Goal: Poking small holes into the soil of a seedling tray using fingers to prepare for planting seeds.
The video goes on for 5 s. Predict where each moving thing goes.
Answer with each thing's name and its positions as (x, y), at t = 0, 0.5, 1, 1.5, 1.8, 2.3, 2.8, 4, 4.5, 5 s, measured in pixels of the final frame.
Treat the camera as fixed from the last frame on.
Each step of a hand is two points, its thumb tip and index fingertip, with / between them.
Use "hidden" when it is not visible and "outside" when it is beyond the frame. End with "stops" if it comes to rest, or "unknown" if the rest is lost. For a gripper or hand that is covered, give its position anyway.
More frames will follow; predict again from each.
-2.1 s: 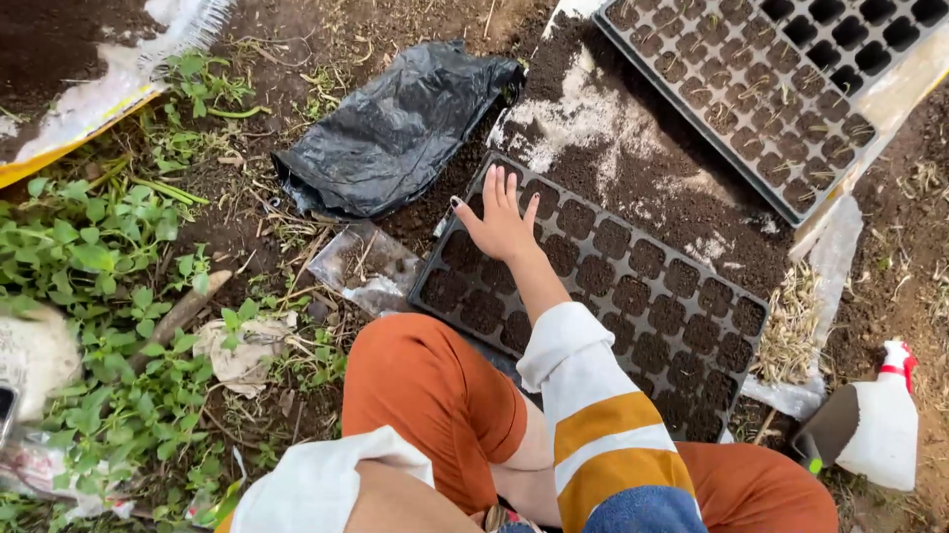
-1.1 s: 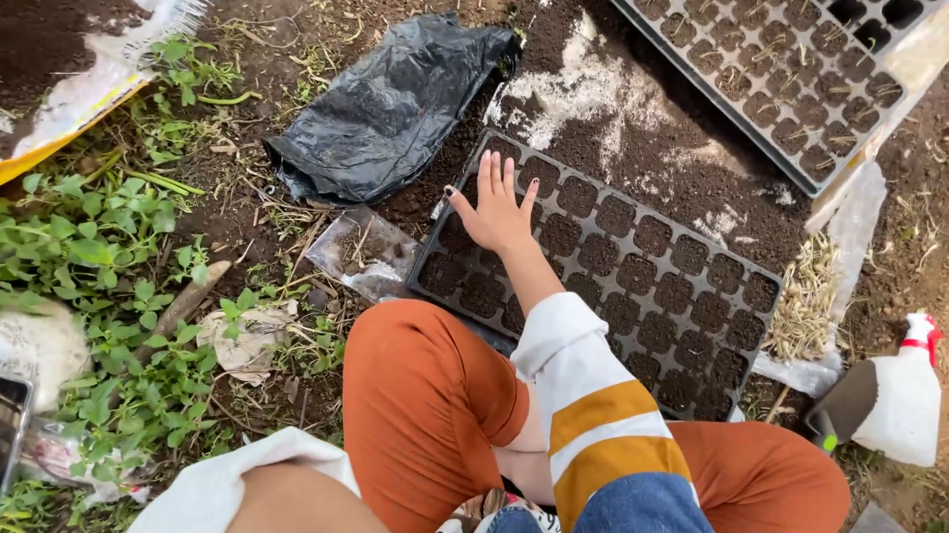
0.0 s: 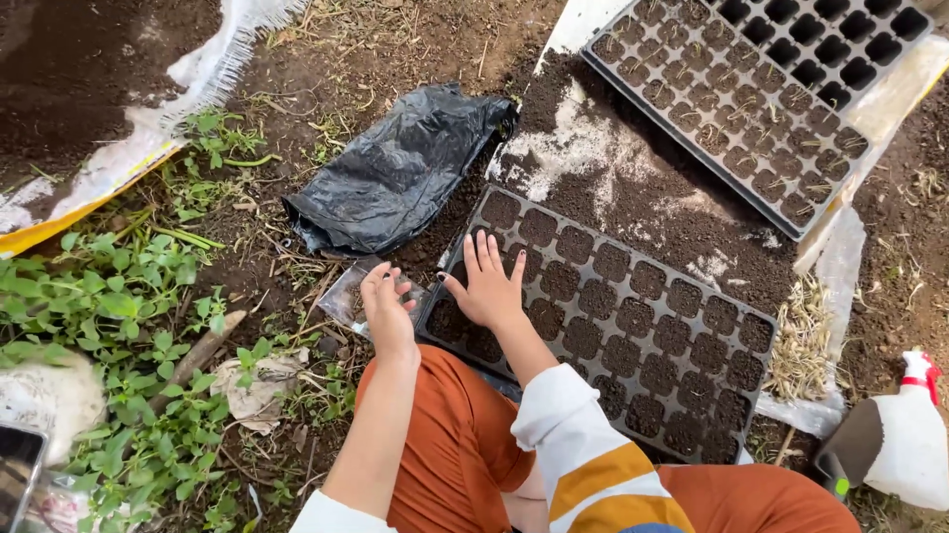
left hand: (388, 281)/(391, 267) (394, 278)/(397, 265) (502, 293)/(500, 269) (540, 287)/(525, 248) (552, 293)/(539, 252) (550, 295)/(536, 254) (586, 314)/(565, 264) (587, 315)/(558, 268) (622, 331)/(594, 282) (636, 329)/(608, 287)
right hand: (442, 272)/(469, 238) (446, 264)/(481, 234) (578, 309)/(587, 287) (872, 451)/(834, 423) (850, 446)/(814, 421) (849, 450)/(812, 424) (844, 448)/(808, 422) (828, 439)/(802, 418) stops

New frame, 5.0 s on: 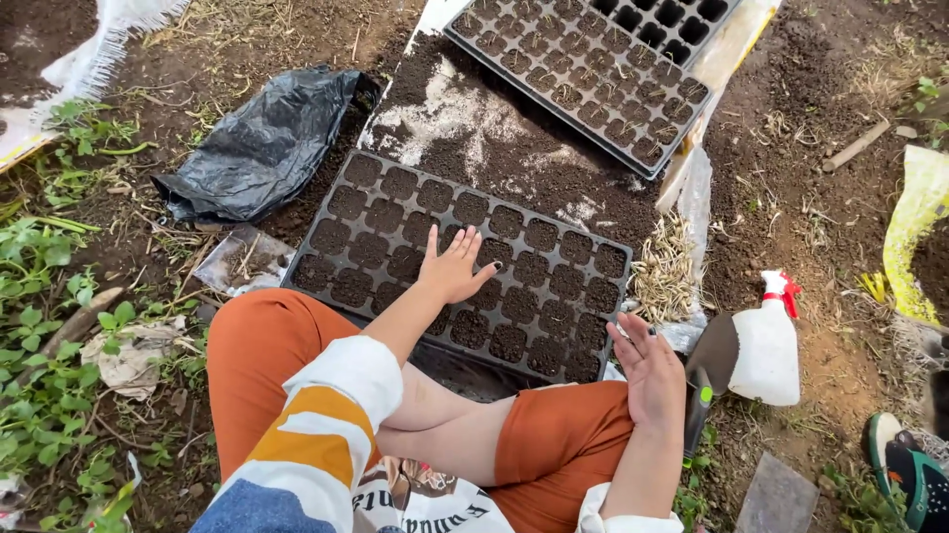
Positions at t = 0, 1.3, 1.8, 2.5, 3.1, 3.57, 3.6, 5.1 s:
left hand: (498, 266)/(479, 235) (529, 291)/(503, 252) (537, 285)/(511, 248) (559, 305)/(536, 259) (569, 309)/(541, 263) (598, 319)/(574, 273) (598, 320)/(574, 274) (634, 339)/(615, 290)
right hand: (651, 334)/(632, 319) (647, 334)/(628, 316) (645, 330)/(626, 314) (639, 332)/(622, 315) (638, 332)/(620, 315) (640, 332)/(622, 316) (639, 332)/(622, 316) (689, 343)/(673, 327)

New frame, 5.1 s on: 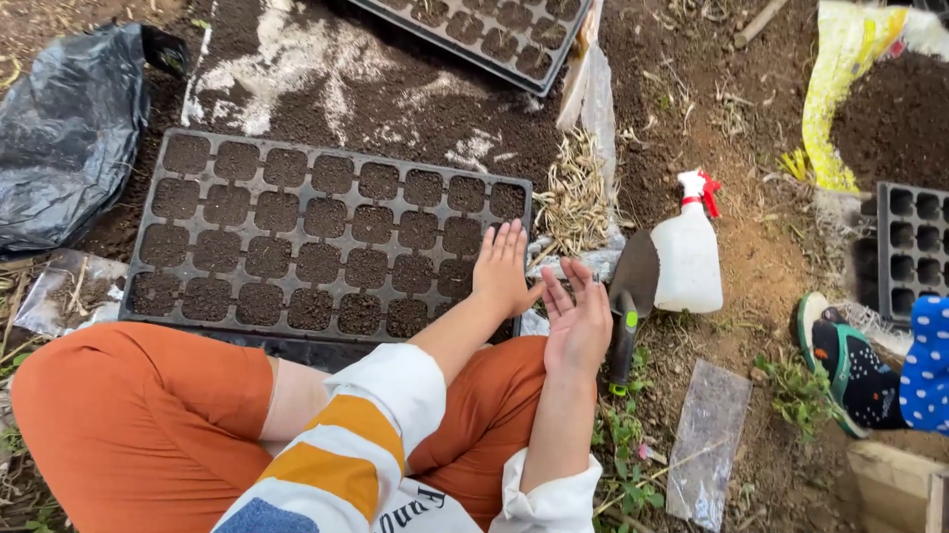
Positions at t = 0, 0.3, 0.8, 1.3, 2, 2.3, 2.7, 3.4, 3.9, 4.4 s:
left hand: (549, 284)/(523, 234) (529, 301)/(514, 253) (527, 325)/(515, 277) (517, 337)/(505, 289) (499, 320)/(475, 272) (506, 313)/(480, 265) (504, 310)/(472, 263) (471, 309)/(439, 264) (436, 299)/(406, 253) (419, 294)/(391, 249)

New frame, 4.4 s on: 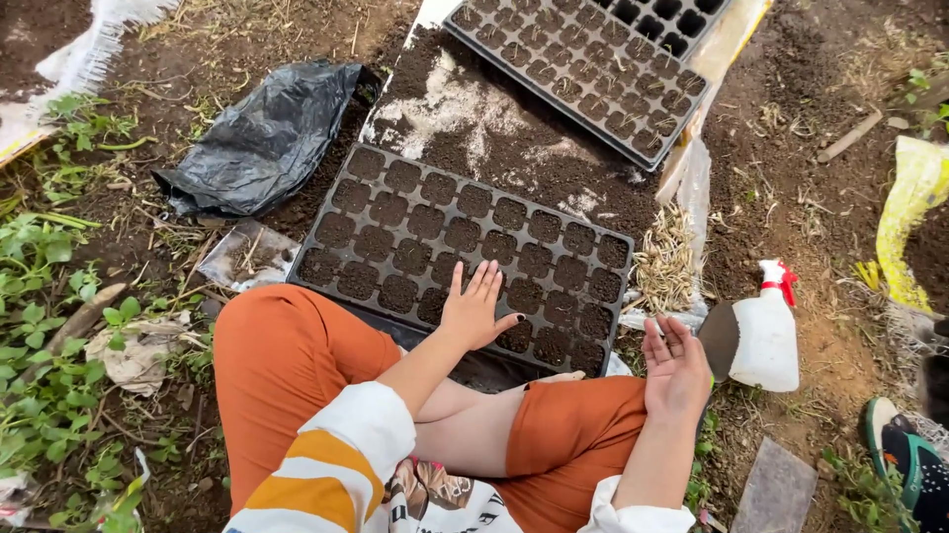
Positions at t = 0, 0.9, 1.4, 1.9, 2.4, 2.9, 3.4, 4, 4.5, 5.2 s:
left hand: (524, 316)/(500, 275) (563, 334)/(538, 286) (511, 317)/(493, 273) (475, 299)/(460, 261) (479, 305)/(464, 264) (484, 314)/(474, 276) (482, 311)/(473, 269) (477, 310)/(465, 267) (450, 288)/(430, 250) (454, 293)/(428, 246)
right hand: (691, 335)/(673, 325) (690, 329)/(687, 309) unknown

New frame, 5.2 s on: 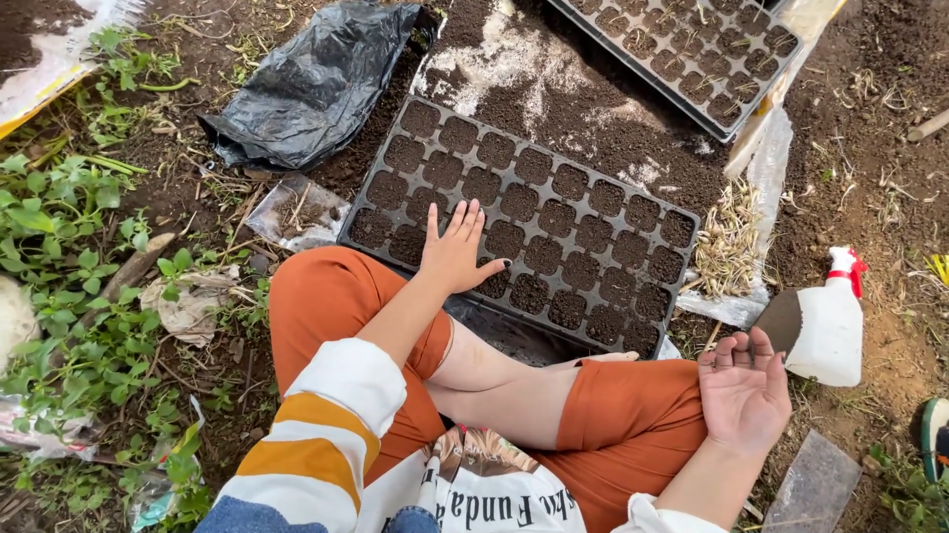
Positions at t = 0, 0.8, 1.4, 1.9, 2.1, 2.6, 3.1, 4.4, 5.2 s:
left hand: (508, 262)/(482, 210) (504, 253)/(478, 202) (492, 227)/(473, 187) (495, 237)/(474, 202) (494, 241)/(473, 207) (497, 228)/(477, 191) (483, 218)/(459, 180) (430, 194)/(394, 173) (437, 196)/(382, 176)

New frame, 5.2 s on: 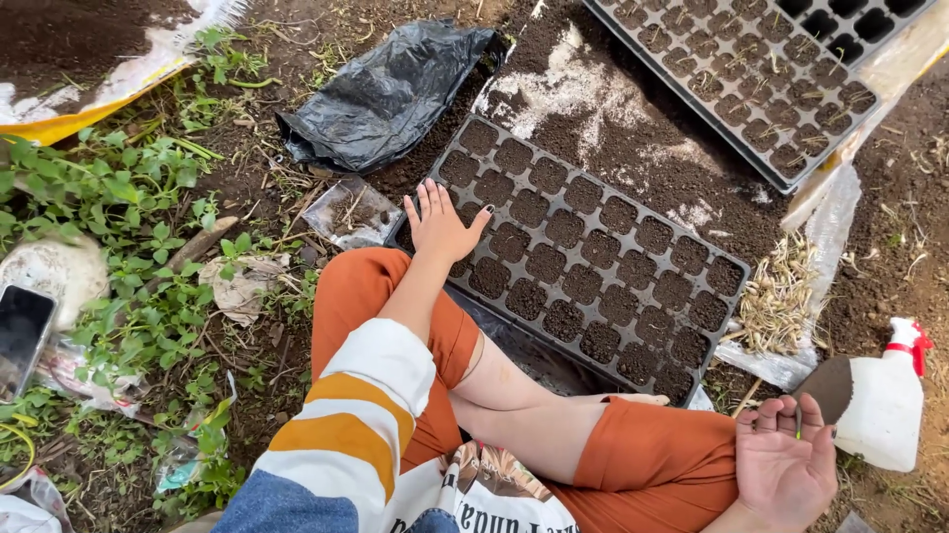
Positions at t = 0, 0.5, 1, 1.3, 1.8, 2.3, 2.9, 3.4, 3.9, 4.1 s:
left hand: (489, 210)/(439, 184) (488, 206)/(455, 182) (491, 210)/(451, 184) (499, 218)/(458, 189) (516, 238)/(482, 201) (520, 240)/(491, 205) (524, 241)/(494, 200) (551, 275)/(528, 224) (490, 241)/(447, 212) (492, 243)/(440, 212)

